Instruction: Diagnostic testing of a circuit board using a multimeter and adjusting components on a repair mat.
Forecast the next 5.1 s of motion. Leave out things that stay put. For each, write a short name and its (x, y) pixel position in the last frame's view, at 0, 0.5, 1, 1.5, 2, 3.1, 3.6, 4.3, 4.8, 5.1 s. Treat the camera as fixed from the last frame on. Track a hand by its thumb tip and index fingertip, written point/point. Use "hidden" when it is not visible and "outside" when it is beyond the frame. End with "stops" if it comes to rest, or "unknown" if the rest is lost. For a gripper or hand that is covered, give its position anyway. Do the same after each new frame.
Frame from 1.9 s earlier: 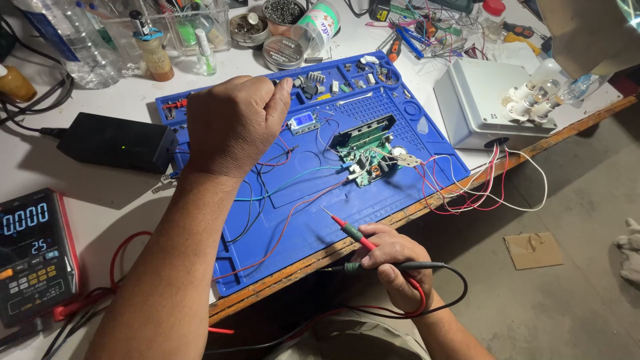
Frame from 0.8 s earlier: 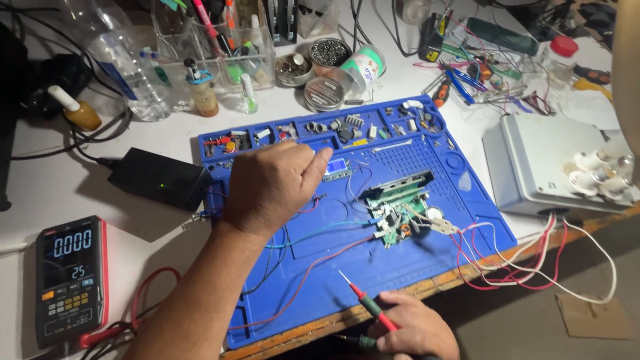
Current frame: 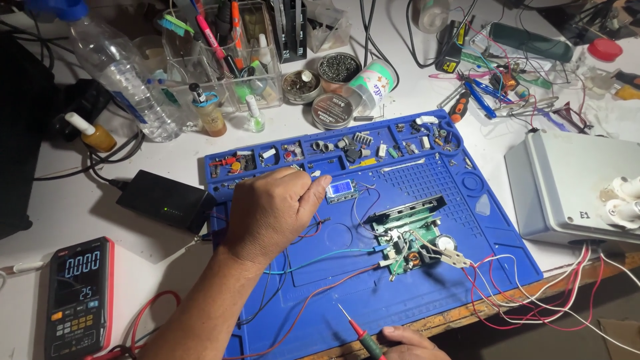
red and black multimeter probes: (373, 350) (376, 348) (387, 350) (388, 351) (386, 351) (369, 343) (369, 344) (368, 345) stops
left hand: (324, 178)/(291, 206) (329, 189)/(315, 185) (325, 190)/(315, 196) (323, 196)/(311, 198) (309, 194)/(311, 203) (310, 207)/(310, 216) stops

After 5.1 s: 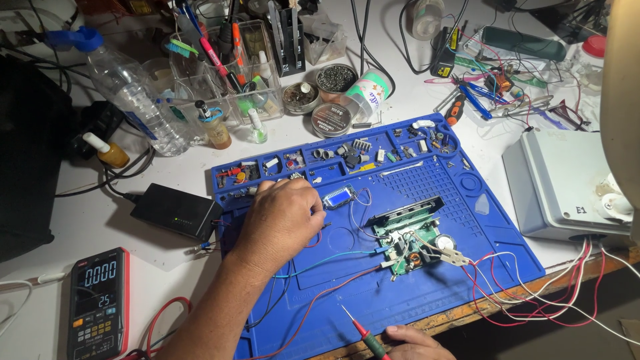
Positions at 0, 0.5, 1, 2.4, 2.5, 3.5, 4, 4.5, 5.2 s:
left hand: (313, 212)/(311, 222) (312, 200)/(310, 209) (315, 196)/(311, 203) (316, 210)/(331, 213) (314, 210)/(329, 216) (326, 201)/(343, 178) (324, 203)/(343, 180) (315, 201)/(334, 194) (317, 207)/(335, 209)

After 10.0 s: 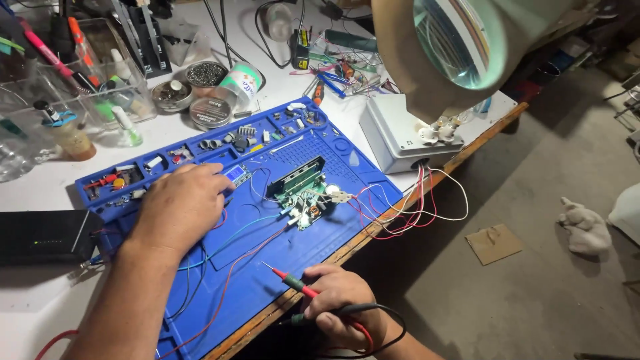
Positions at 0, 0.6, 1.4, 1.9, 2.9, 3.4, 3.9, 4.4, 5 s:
red and black multimeter probes: (304, 289) (305, 291) (356, 337) (323, 357) (318, 339) (268, 353) hidden hidden hidden
right hand: (321, 316)/(311, 319) (323, 318)/(311, 319) (358, 349)/(368, 342) outside/(317, 356) (318, 349)/(314, 351) (276, 351)/(273, 353) (274, 354)/(273, 355) (270, 342)/(266, 347) (276, 338)/(279, 344)

